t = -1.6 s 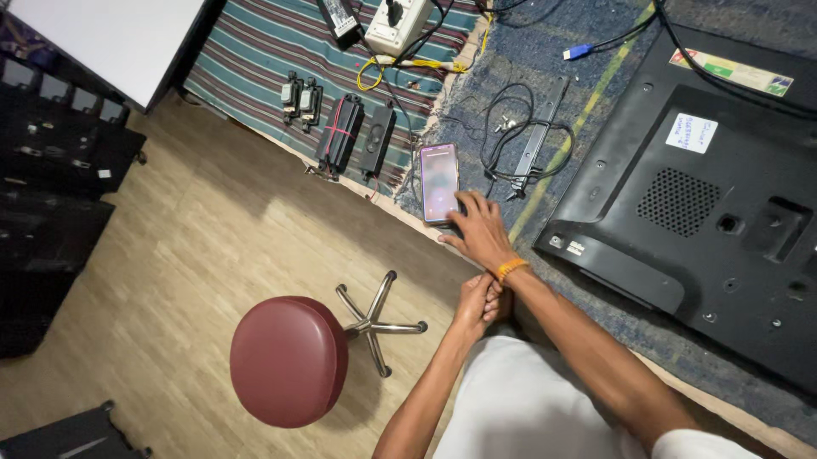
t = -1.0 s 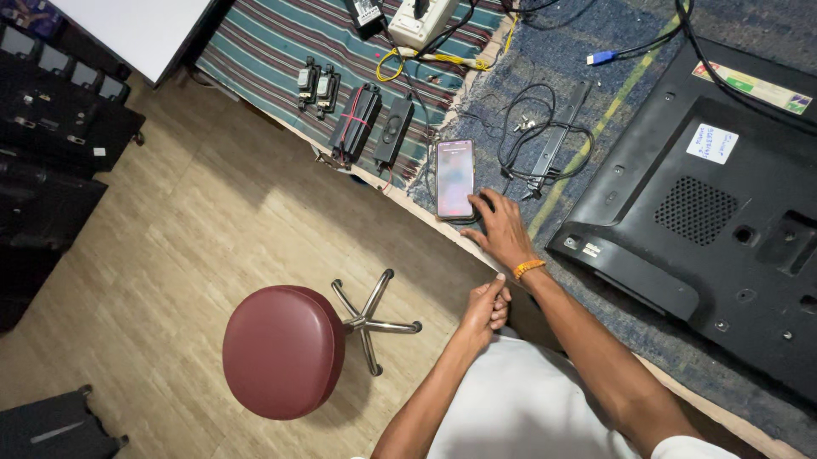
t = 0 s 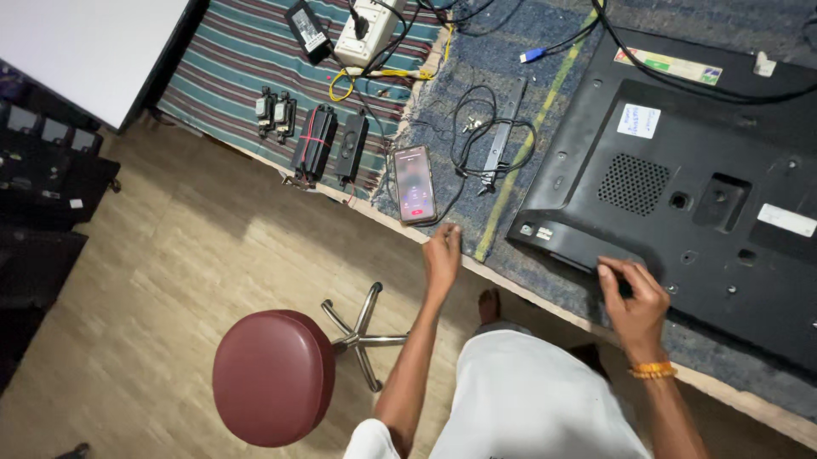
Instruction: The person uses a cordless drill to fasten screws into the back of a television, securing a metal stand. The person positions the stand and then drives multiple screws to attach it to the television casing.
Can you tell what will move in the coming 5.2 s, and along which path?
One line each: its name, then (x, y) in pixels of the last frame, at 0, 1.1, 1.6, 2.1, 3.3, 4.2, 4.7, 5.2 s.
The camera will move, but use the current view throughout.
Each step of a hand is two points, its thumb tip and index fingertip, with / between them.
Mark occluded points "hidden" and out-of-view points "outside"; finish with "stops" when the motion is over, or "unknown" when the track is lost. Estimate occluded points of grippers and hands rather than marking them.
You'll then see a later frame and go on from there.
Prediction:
blue and black cordless drill: hidden outside outside outside (800, 334) (723, 82) (694, 43) (667, 1)
handful of small dark screws: hidden hidden hidden (640, 243) (613, 222) (575, 223) (583, 214) (574, 211)
left hand: (461, 228)/(463, 230) (678, 257)/(686, 266) (670, 248)/(677, 247) (645, 216)/(652, 223) (625, 192)/(636, 207) (581, 195)/(594, 195) (587, 193)/(606, 189) (614, 195)/(625, 192)
right hand: (602, 266)/(604, 257) outside outside outside (765, 362)/(798, 315) (700, 118)/(719, 86) (688, 81)/(690, 44) (673, 44)/(676, 32)

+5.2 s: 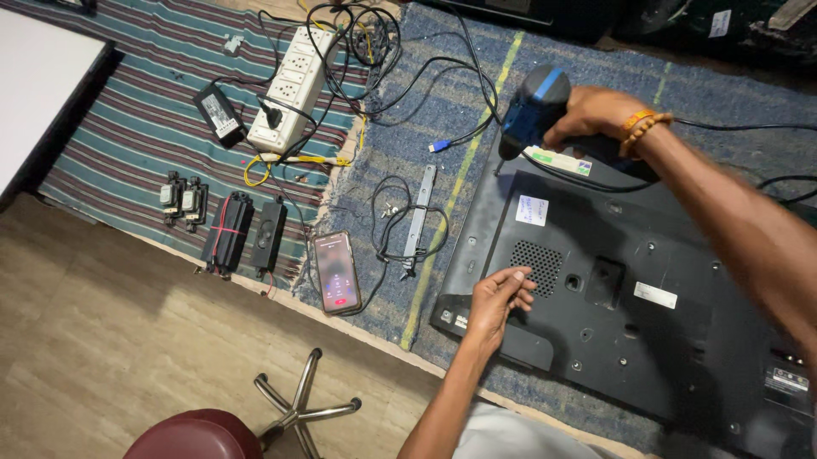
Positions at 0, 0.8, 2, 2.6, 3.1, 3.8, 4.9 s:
blue and black cordless drill: (539, 112) (644, 331) (647, 364) (648, 366) (619, 317) (554, 230) (572, 282)
handful of small dark screws: (489, 288) (477, 283) (492, 289) (492, 291) (471, 295) (468, 310) (460, 301)
left hand: (520, 275)/(529, 270) (468, 256)/(479, 258) (486, 261)/(499, 264) (491, 266)/(501, 269) (467, 275)/(480, 270) (466, 288)/(478, 283) (456, 279)/(467, 274)
right hand: (548, 148)/(550, 136) (628, 373)/(635, 336) (630, 403)/(638, 357) (628, 401)/(642, 350) (597, 357)/(607, 304) (563, 270)/(566, 234) (573, 330)/(572, 269)

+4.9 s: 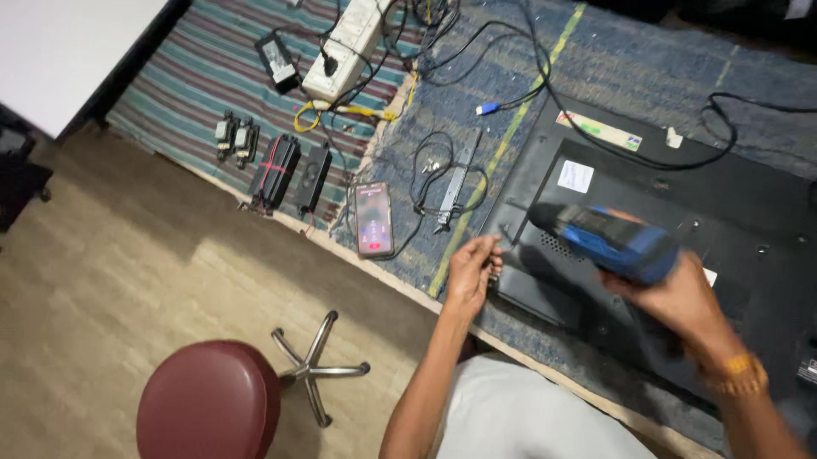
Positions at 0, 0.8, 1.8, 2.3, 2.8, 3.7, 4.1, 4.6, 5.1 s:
blue and black cordless drill: (610, 242) (676, 359) (668, 339) (649, 311) (562, 263) (502, 231) (524, 257) (808, 440) outside
handful of small dark screws: (489, 264) (520, 269) (508, 269) (495, 298) (454, 306) hidden hidden (582, 289) (616, 310)
left hand: (488, 241)/(499, 239) (514, 242)/(531, 252) (499, 245)/(521, 250) (497, 277)/(509, 271) (453, 291)/(460, 282) (444, 273)/(446, 263) (449, 261)/(443, 255) (579, 269)/(588, 265) (614, 280)/(626, 285)
right hand: (605, 288)/(612, 232) (649, 391)/(669, 339) (646, 374)/(651, 355) (631, 348)/(636, 325) (571, 308)/(573, 280) (527, 265)/(526, 244) (550, 293)/(530, 246) outside/(779, 431) outside/(814, 455)

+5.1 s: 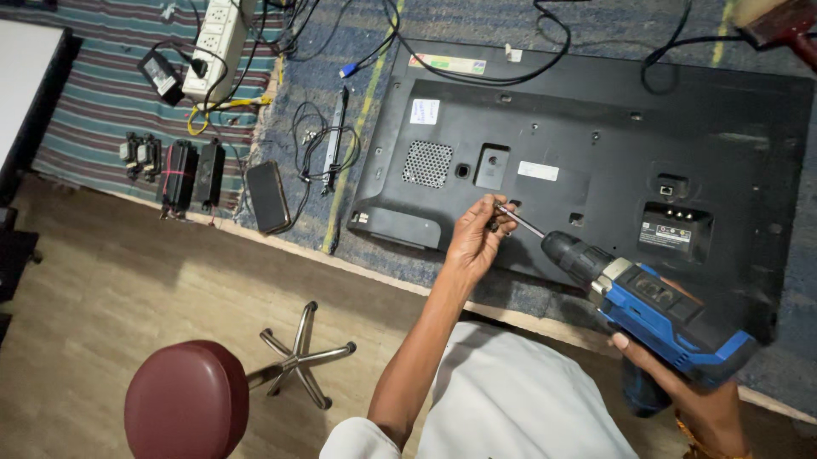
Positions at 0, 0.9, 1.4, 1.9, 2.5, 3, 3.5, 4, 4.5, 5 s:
blue and black cordless drill: (657, 319) (629, 308) (583, 292) (522, 241) (557, 273) (613, 348) (673, 358) (717, 375) (725, 389) (758, 398)
handful of small dark screws: (494, 224) (450, 242) (425, 253) (426, 246) (438, 233) (498, 229) (536, 239) (550, 251) (558, 262) (529, 262)
left hand: (486, 197)/(500, 199) (445, 219)/(459, 213) (420, 233)/(432, 226) (424, 225)/(433, 214) (435, 209)/(446, 207) (505, 203)/(514, 210) (543, 213)/(552, 221) (562, 227)/(569, 234) (565, 232)/(575, 239) (536, 244)/(549, 242)
right hand: (622, 348)/(644, 303) (598, 342)/(617, 307) (566, 328)/(588, 288) (541, 281)/(518, 222) (552, 316)/(560, 243) (573, 368)/(602, 339) (634, 379)/(665, 345) (678, 394)/(717, 352) (683, 399)/(727, 350) (706, 426)/(735, 408)

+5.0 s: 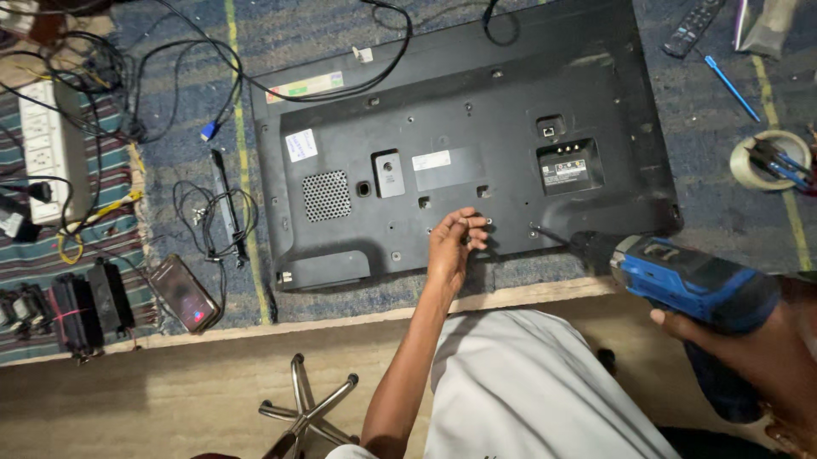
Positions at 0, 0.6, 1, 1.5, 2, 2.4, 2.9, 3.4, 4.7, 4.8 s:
blue and black cordless drill: (687, 280) (652, 252) (621, 229) (660, 246) (603, 258) (610, 258) (610, 265) (618, 255) (596, 212) (584, 209)
handful of small dark screws: (465, 238) (461, 232) (459, 228) (447, 217) (436, 206) (436, 205) (440, 207) (445, 209) (428, 238) (428, 239)
left hand: (463, 219)/(474, 212) (470, 206)/(484, 211) (455, 205)/(468, 196) (455, 200)/(462, 192) (421, 182)/(433, 183) (419, 180)/(442, 188) (436, 185)/(451, 202) (442, 183)/(460, 192) (420, 217)/(432, 207) (420, 215)/(433, 205)
right hand: (658, 324)/(674, 296) (647, 293)/(640, 230) (642, 272)/(620, 208) (639, 289)/(645, 222) (577, 295)/(588, 268) (582, 295)/(592, 273) (593, 293)/(602, 254) (591, 287)/(599, 267) (591, 250)/(609, 222) (582, 244)/(591, 194)

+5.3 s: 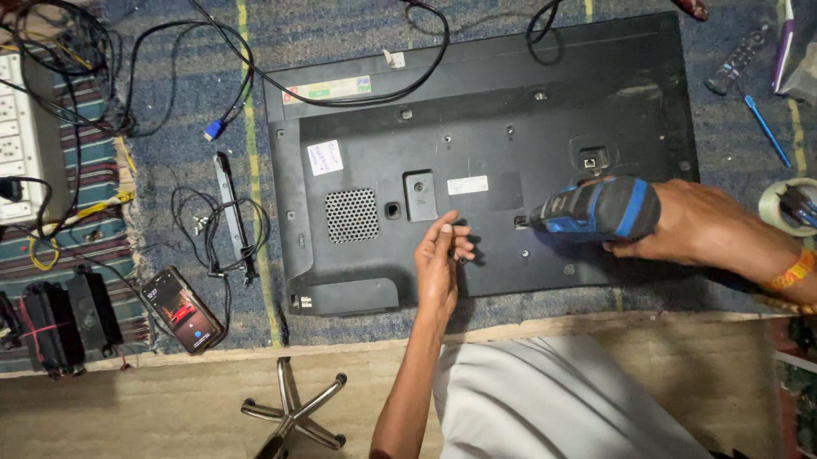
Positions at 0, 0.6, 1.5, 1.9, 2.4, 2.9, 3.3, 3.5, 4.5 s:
blue and black cordless drill: (597, 212) (633, 238) (623, 270) (613, 281) (601, 285) (608, 255) (571, 239) (551, 230) (606, 270)
handful of small dark screws: (452, 251) (445, 247) (436, 242) (437, 239) (428, 247) (419, 254) (413, 260) (409, 257) hidden
left hand: (449, 226)/(456, 215) (464, 222)/(468, 217) (432, 220)/(439, 214) (434, 217)/(443, 212) (428, 219)/(437, 217) (412, 233)/(421, 223) (404, 230)/(421, 227) (403, 233)/(415, 223) (412, 201)/(427, 202)
right hand: (617, 256)/(621, 218) (631, 285)/(638, 227) (605, 315)/(607, 284) (598, 320)/(603, 261) (597, 312)/(589, 250) (589, 299)/(597, 271) (565, 281)/(580, 248) (550, 272)/(539, 205) (577, 316)/(588, 253)

